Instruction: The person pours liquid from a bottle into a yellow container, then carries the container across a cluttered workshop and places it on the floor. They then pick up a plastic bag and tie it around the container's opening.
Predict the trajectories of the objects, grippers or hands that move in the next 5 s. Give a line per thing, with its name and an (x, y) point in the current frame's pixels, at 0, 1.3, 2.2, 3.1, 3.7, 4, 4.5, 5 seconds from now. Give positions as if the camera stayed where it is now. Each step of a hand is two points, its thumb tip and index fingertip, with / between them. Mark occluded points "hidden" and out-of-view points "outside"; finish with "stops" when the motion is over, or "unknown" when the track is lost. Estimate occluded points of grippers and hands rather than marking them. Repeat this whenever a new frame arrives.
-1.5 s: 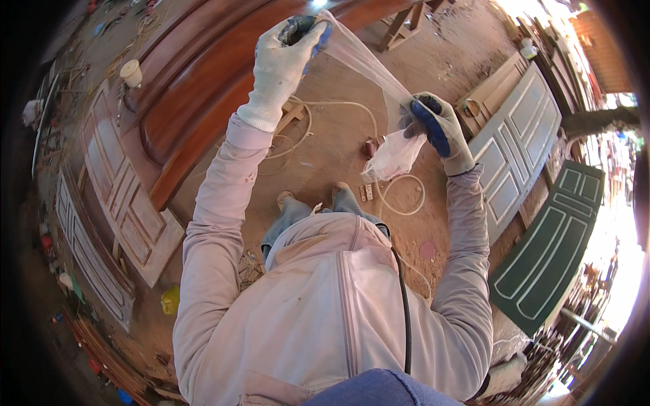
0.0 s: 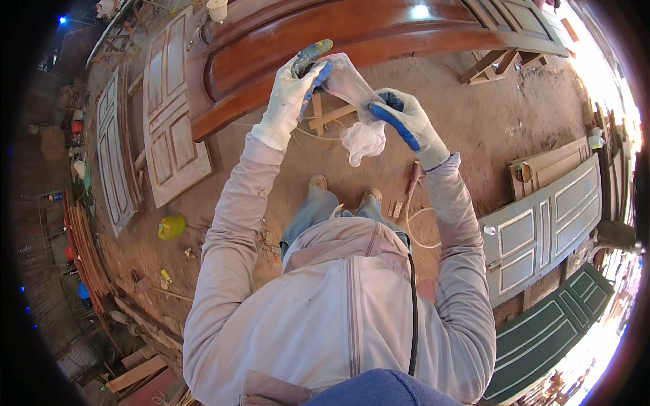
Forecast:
white mesh cloth with pink print: (361, 112) (332, 203) (305, 212) (315, 216) (365, 140) (381, 117) (274, 139) (226, 166)
small metal blade: hidden (354, 142) (345, 159) (351, 190) (395, 115) (432, 23) outside outside
left hand: (323, 63)/(328, 45) (282, 198)/(300, 212) (293, 244)/(292, 237) (311, 239)/(310, 237) (326, 196)/(304, 169) (333, 101)/(334, 70) (172, 138)/(179, 101) (141, 188)/(131, 165)
right hand: (371, 108)/(365, 103) (331, 233)/(332, 227) (351, 166)/(352, 165) (349, 195)/(342, 207) (385, 130)/(365, 125) (407, 70)/(385, 63) (354, 8)/(342, 15) (279, 35)/(281, 41)

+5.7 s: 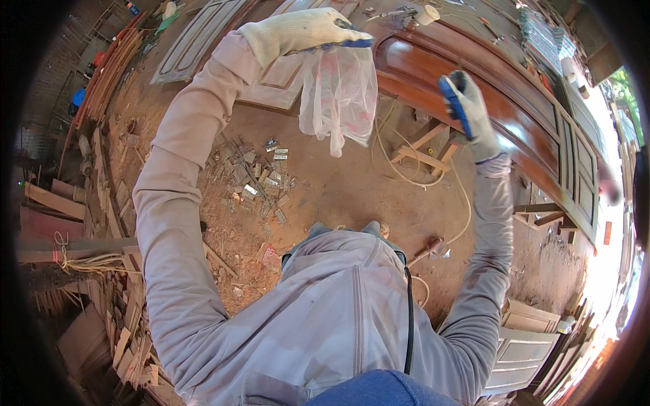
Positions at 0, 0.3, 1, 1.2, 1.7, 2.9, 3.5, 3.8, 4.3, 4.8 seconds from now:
white mesh cloth with pink print: (339, 93) (328, 92) (298, 125) (303, 131) (305, 134) (261, 168) (233, 115) (224, 96) (170, 94) (150, 80)
small metal blade: (447, 56) (401, 46) (305, 73) (300, 92) (308, 121) hidden hidden (209, 83) (177, 73) (153, 66)
left hand: (343, 44)/(356, 39) (327, 32)/(326, 18) (219, 64)/(236, 56) (221, 90)/(235, 86) (301, 138)/(297, 129) (242, 160)/(242, 156) (248, 121)/(246, 125) (205, 111)/(210, 111) (157, 104)/(166, 92) (141, 86)/(146, 84)
right hand: (444, 76)/(445, 84) (400, 58)/(389, 63) (318, 87)/(312, 98) (320, 97)/(313, 105) (320, 129)/(325, 128) (258, 154)/(261, 147) (253, 121)/(256, 119) (221, 93)/(218, 90) (173, 79)/(173, 85) (156, 65)/(159, 67)

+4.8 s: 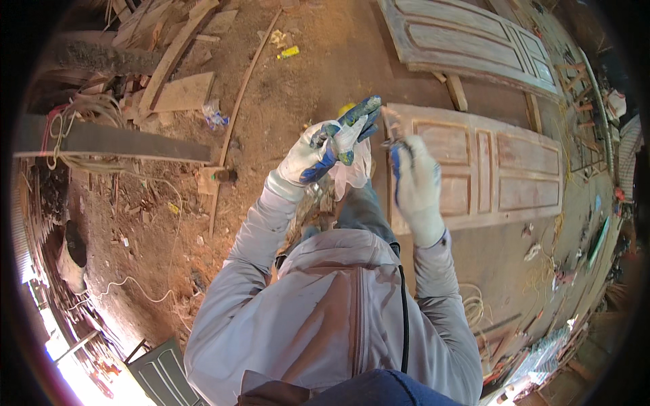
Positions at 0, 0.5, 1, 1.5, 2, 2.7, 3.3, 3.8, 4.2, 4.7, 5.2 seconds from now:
white mesh cloth with pink print: (350, 157) (401, 45) (374, 2) outside outside outside outside outside outside outside outside
small metal blade: (392, 124) (389, 65) outside outside outside outside outside outside outside outside outside
left hand: (326, 149)/(341, 130) (382, 52)/(383, 62) outside/(366, 5) outside outside outside outside outside outside outside outside
right hand: (393, 148)/(392, 146) (394, 75)/(394, 66) (370, 11)/(369, 3) outside outside outside outside outside outside outside outside

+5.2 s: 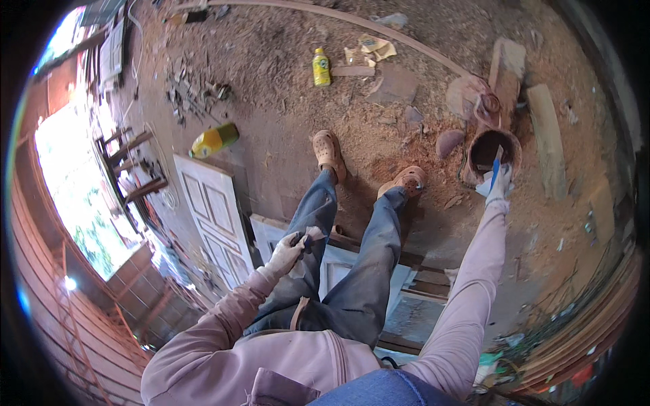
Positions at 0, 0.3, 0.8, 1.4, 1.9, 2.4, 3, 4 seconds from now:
small piece of white mesh: (308, 244) (305, 217) (251, 206) (147, 214) (165, 230) (267, 254) (274, 179) (312, 151)
small metal blade: (499, 154) (522, 176) (371, 177) (125, 196) (158, 228) (204, 233) (253, 265) hidden
left hand: (306, 238)/(309, 241) (298, 227)/(304, 223) (235, 206)/(245, 195) (154, 225)/(155, 215) (169, 242)/(176, 233) (272, 259)/(272, 256) (280, 180)/(277, 180) (307, 158)/(308, 143)
right hand: (496, 157)/(503, 161) (512, 177)/(513, 185) (248, 192)/(257, 191) (125, 198)/(132, 199) (153, 224)/(159, 224) (197, 231)/(202, 225) (249, 264)/(251, 259) (463, 155)/(454, 157)

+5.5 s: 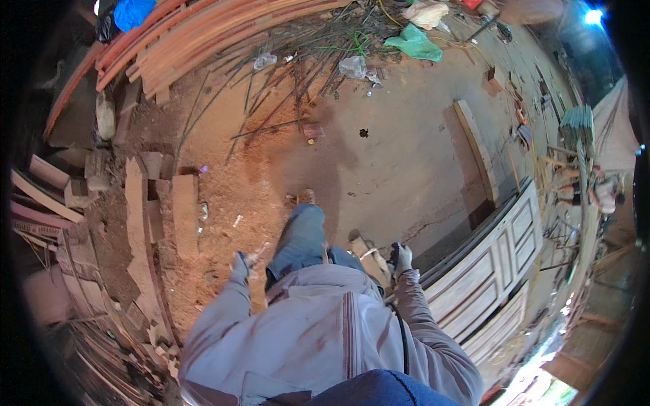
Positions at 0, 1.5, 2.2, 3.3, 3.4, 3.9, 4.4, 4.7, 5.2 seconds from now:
small piece of white mesh: (256, 254) (376, 79) (380, 66) outside outside (385, 19) (410, 46) (376, 2) (386, 29)
small metal blade: hidden (418, 83) hidden outside outside outside hidden hidden hidden
green plastic strap: (357, 46) (357, 46) (381, 55) (366, 2) outside (377, 4) (396, 21) outside (378, 32)
left hand: (237, 246)/(245, 253) (369, 72)/(372, 80) (375, 60)/(373, 62) outside outside (369, 17)/(373, 17) (396, 46)/(400, 47) (371, 3)/(366, 1) (388, 25)/(375, 33)
right hand: (392, 242)/(391, 245) (418, 83)/(416, 84) (413, 47)/(407, 49) outside outside outside outside (378, 16)/(372, 11) (373, 9)/(374, 19)

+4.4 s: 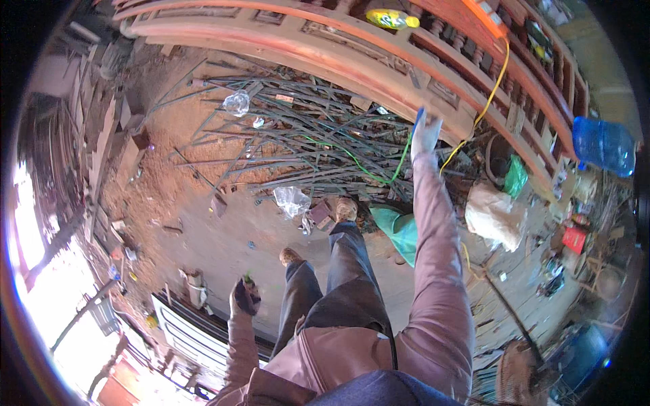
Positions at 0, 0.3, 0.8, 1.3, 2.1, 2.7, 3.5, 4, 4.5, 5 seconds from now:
small piece of white mesh: (251, 294) (216, 258) (165, 295) (140, 295) (109, 300) (110, 311) (128, 319) (145, 306) (154, 315) (156, 318)
green plastic strap: (248, 279) (204, 245) (161, 296) (132, 294) (107, 306) (100, 309) (120, 320) (143, 318) (154, 325) (155, 326)
left hand: (240, 277)/(244, 282) (201, 256)/(206, 244) (160, 300)/(162, 285) (138, 298)/(139, 294) (109, 305)/(110, 302) (120, 320)/(121, 319) (139, 325)/(138, 324) (147, 311)/(153, 312) (154, 316)/(155, 318) (156, 318)/(155, 320)
right hand: (422, 108)/(429, 109) (361, 190)/(373, 172) (160, 282)/(175, 277) (122, 279)/(125, 281) (105, 297)/(107, 296) (100, 305)/(100, 304) (120, 318)/(120, 317) (143, 318)/(144, 316) (153, 320)/(151, 319) (152, 319)/(152, 319)

